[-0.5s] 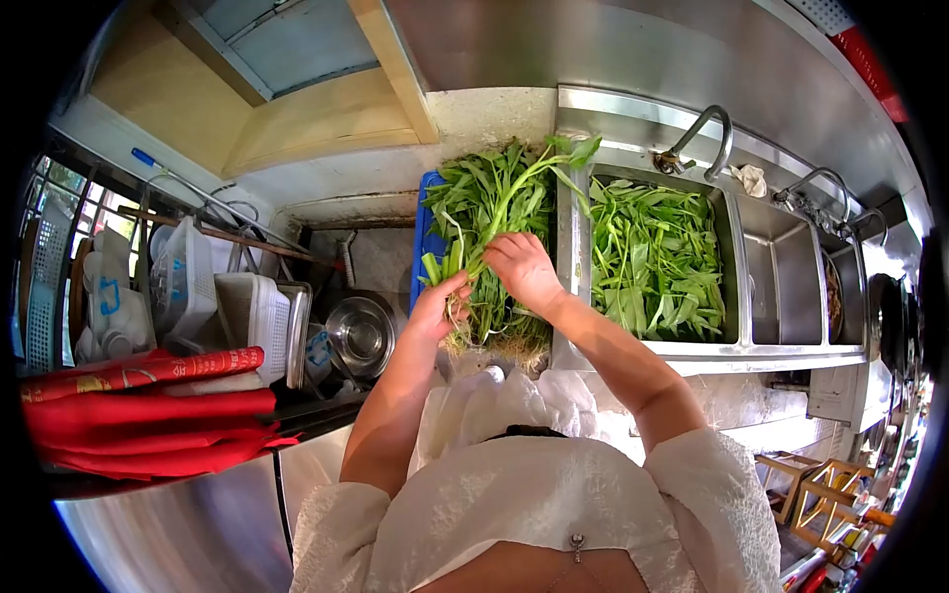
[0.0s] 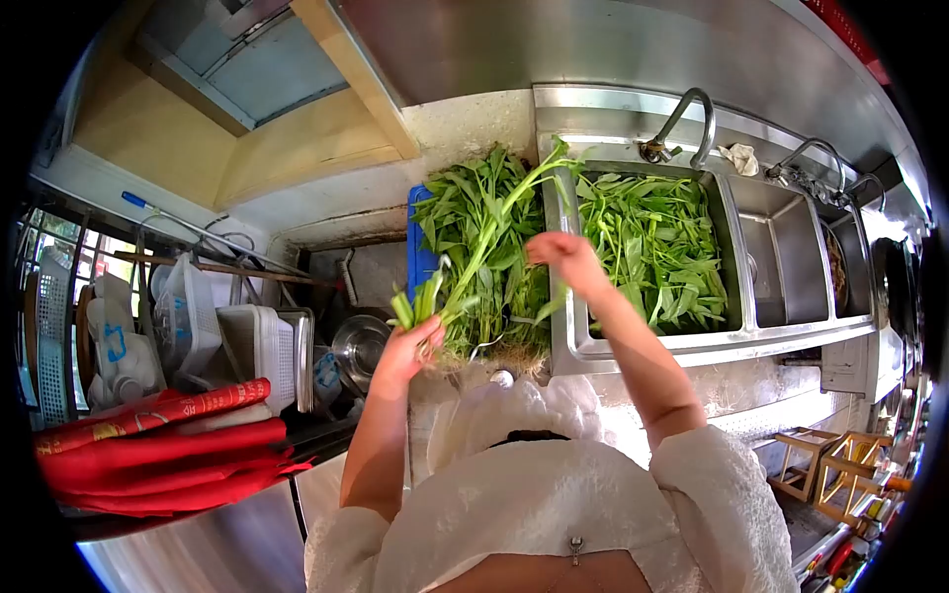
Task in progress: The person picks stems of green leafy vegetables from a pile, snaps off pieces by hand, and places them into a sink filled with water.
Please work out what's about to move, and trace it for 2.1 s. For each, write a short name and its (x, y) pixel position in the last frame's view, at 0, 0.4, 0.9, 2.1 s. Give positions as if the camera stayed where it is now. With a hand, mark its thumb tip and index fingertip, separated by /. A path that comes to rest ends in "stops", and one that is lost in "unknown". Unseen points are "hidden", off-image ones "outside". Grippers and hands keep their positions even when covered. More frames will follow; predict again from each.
bunch of water spinach stems: (464, 279) (481, 285) (537, 293) (566, 299)
left hand: (434, 316)/(437, 319) (411, 339)/(418, 328) (447, 337)/(461, 326) (531, 301)/(528, 304)
right hand: (541, 252)/(535, 247) (618, 214)/(621, 197) (653, 230)/(663, 220) (661, 239)/(655, 236)

